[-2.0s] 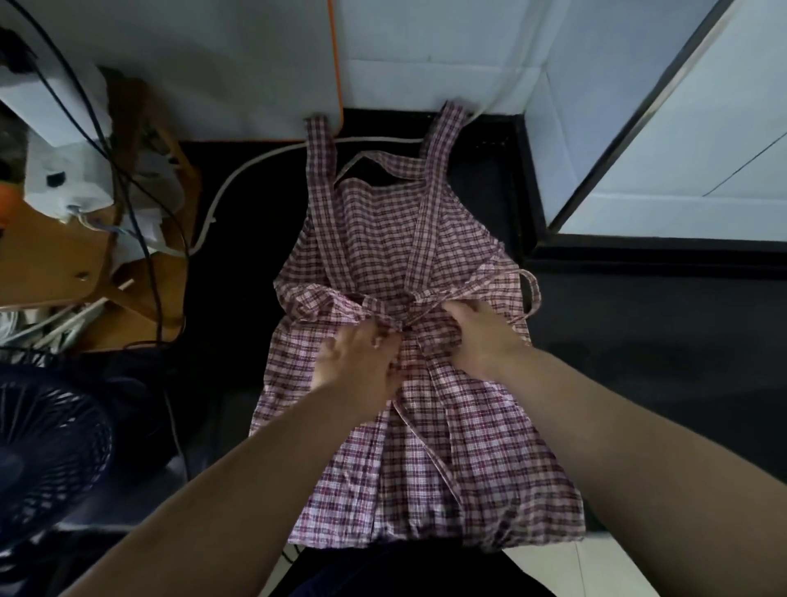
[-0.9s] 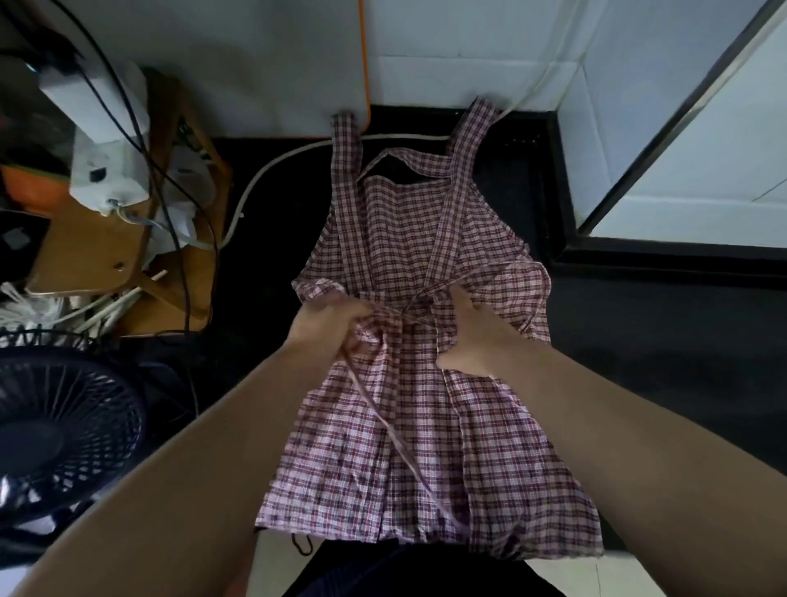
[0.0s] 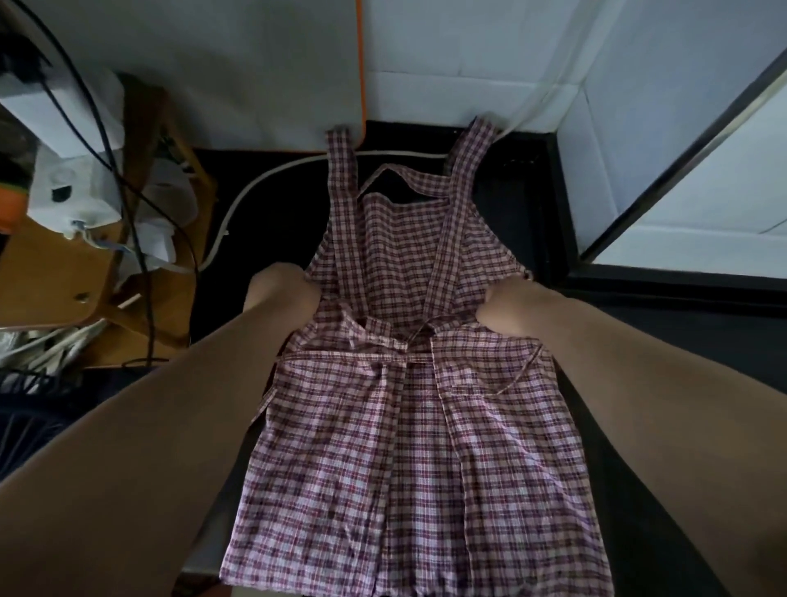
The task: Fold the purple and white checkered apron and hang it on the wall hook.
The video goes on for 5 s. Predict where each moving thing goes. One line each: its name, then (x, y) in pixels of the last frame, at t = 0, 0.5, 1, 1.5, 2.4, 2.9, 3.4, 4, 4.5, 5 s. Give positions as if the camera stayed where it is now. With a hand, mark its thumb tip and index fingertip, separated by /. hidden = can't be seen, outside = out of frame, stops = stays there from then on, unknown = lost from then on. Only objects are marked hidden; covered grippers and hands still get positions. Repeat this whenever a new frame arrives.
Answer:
purple and white checkered apron: (416, 369) (406, 351) (405, 376) (401, 391) (401, 345) (389, 374) (397, 392) (403, 392) (399, 394) (396, 397)
left hand: (305, 281)/(304, 305) (343, 211)/(345, 185) (402, 416)/(351, 383) (390, 364)/(388, 394) (365, 301)/(330, 268) (390, 439)/(351, 359) (364, 479)/(346, 480) (394, 526)/(397, 481) (371, 538)/(360, 460) (339, 525)/(319, 455)
right hand: (479, 311)/(486, 317) (477, 247)/(481, 201) (411, 376)/(446, 392) (399, 371)/(415, 402) (427, 290)/(451, 288) (407, 390)/(425, 365) (405, 489)/(434, 492) (438, 482)/(454, 513) (407, 512)/(413, 493) (434, 533)/(444, 473)

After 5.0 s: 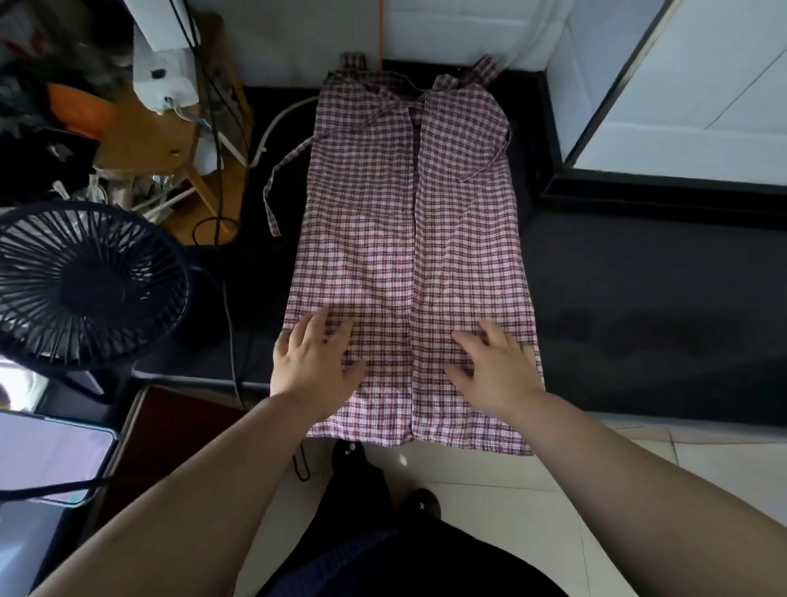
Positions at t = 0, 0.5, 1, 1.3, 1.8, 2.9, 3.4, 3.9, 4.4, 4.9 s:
purple and white checkered apron: (412, 259) (416, 270) (415, 255) (417, 237) (401, 235) (400, 225) (402, 220) (404, 228) stops
left hand: (367, 356)/(349, 309) (353, 343)/(340, 332) (404, 220)/(403, 189) (434, 176)/(437, 149) (424, 193)/(423, 165) (349, 123)/(360, 109) (348, 112)/(334, 106) (382, 179)/(384, 163) (391, 186)/(395, 162) (392, 189)/(389, 162)
right hand: (443, 360)/(451, 327) (471, 328)/(487, 343) (468, 222)/(476, 201) (456, 187)/(467, 167) (496, 175)/(500, 187) (453, 135)/(454, 116) (487, 109)/(499, 91) (404, 155)/(420, 164) (417, 162)/(418, 170) (407, 157)/(411, 174)

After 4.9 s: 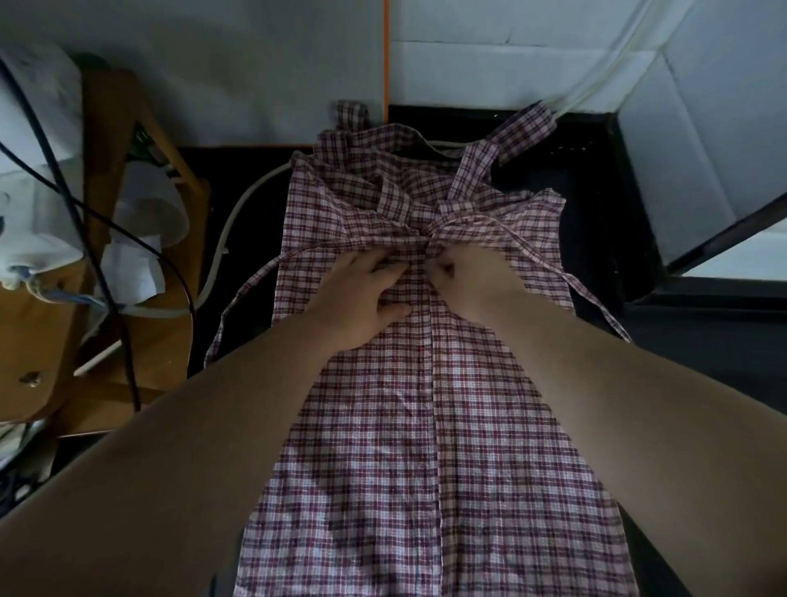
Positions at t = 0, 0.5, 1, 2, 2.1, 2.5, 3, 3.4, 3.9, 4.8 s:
purple and white checkered apron: (430, 363) (431, 403) (436, 374) (453, 478) (456, 478) (449, 458) (449, 468) (449, 418) (451, 414) (477, 501)
left hand: (410, 305)/(403, 256) (406, 424)/(388, 348) (407, 337)/(378, 264) outside outside outside outside (298, 581)/(289, 568) (267, 570)/(239, 583) outside
right hand: (431, 257)/(436, 274) (443, 424)/(437, 356) (455, 324)/(467, 270) outside outside outside outside (564, 579)/(566, 579) (629, 582)/(649, 569) outside

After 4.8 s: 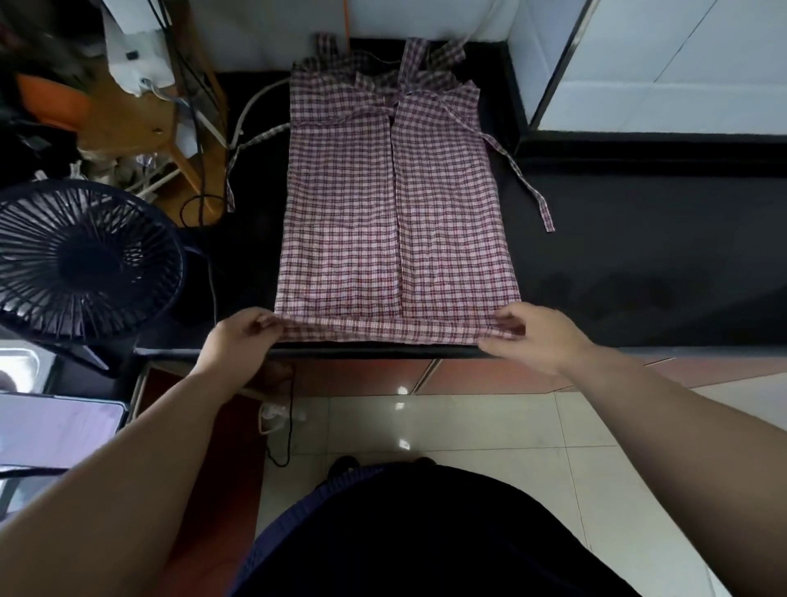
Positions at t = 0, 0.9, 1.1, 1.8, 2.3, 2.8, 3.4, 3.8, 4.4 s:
purple and white checkered apron: (396, 209) (391, 210) (391, 204) (391, 209) (393, 217) (393, 223) (391, 228) (390, 224) (389, 233)
left hand: (282, 326)/(287, 329) (314, 369)/(306, 306) (286, 327)/(295, 313) (277, 297)/(260, 288) (306, 348)/(309, 314) (284, 296)/(276, 309) (302, 351)/(307, 313) (282, 287)/(283, 299) (311, 323)/(300, 287)
right hand: (479, 340)/(489, 326) (482, 346)/(481, 302) (488, 314)/(495, 306) (502, 305)/(509, 285) (481, 314)/(489, 320) (501, 312)/(516, 315) (479, 330)/(485, 312) (489, 312)/(495, 313) (471, 346)/(483, 292)

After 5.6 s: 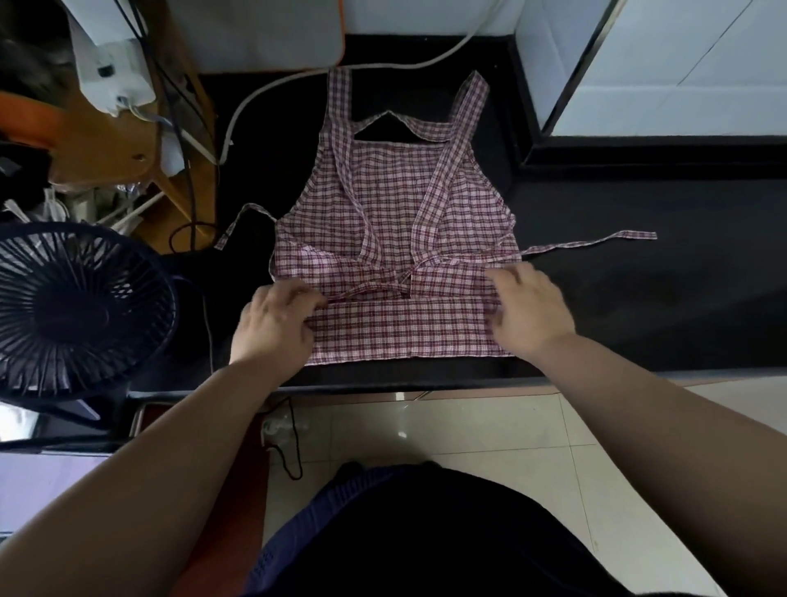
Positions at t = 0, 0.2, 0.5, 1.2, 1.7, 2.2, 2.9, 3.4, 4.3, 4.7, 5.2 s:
purple and white checkered apron: (400, 259) (398, 258) (398, 258) (398, 261) (406, 283) (402, 280) (415, 303) (417, 298) (415, 306) (409, 311) (431, 312)
left hand: (302, 323)/(319, 290) (328, 314)/(340, 286) (315, 298)/(311, 280) (340, 337)/(324, 305) (309, 342)/(303, 325) (337, 317)/(320, 305) (327, 339)/(334, 321) (369, 360)/(350, 288) (358, 315)/(343, 271) (306, 282)/(264, 337) (384, 327)/(381, 278)
right hand: (491, 315)/(486, 266) (471, 269)/(483, 230) (483, 283)/(489, 298) (460, 367)/(473, 294) (517, 335)/(526, 324) (496, 339)/(488, 305) (501, 330)/(506, 329) (463, 370)/(481, 297) (453, 314)/(471, 287) (434, 329)/(416, 296) (448, 326)/(443, 297)

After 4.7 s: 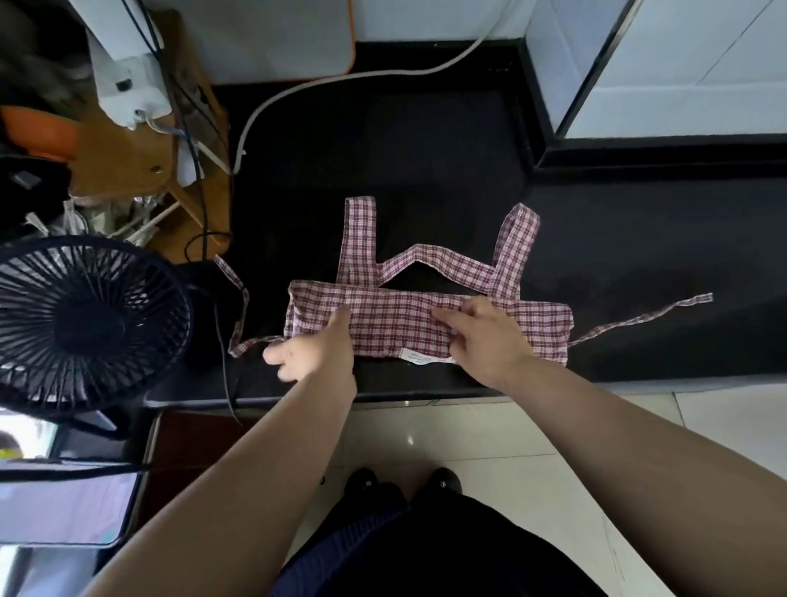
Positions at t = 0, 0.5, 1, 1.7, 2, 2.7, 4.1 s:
purple and white checkered apron: (424, 318) (446, 319) (461, 317) (438, 322) (435, 324) (433, 330) (428, 331)
left hand: (321, 290)/(279, 345) (399, 334)/(396, 285) (403, 339)/(412, 290) (439, 333)/(433, 328) (418, 303)/(433, 316) (438, 315)/(441, 335) (430, 315)/(437, 321)
right hand: (450, 336)/(431, 303) (464, 332)/(458, 303) (513, 319)/(524, 325) (444, 330)/(432, 316) (442, 315)/(434, 330) (434, 331)/(443, 355) (438, 323)/(446, 343)

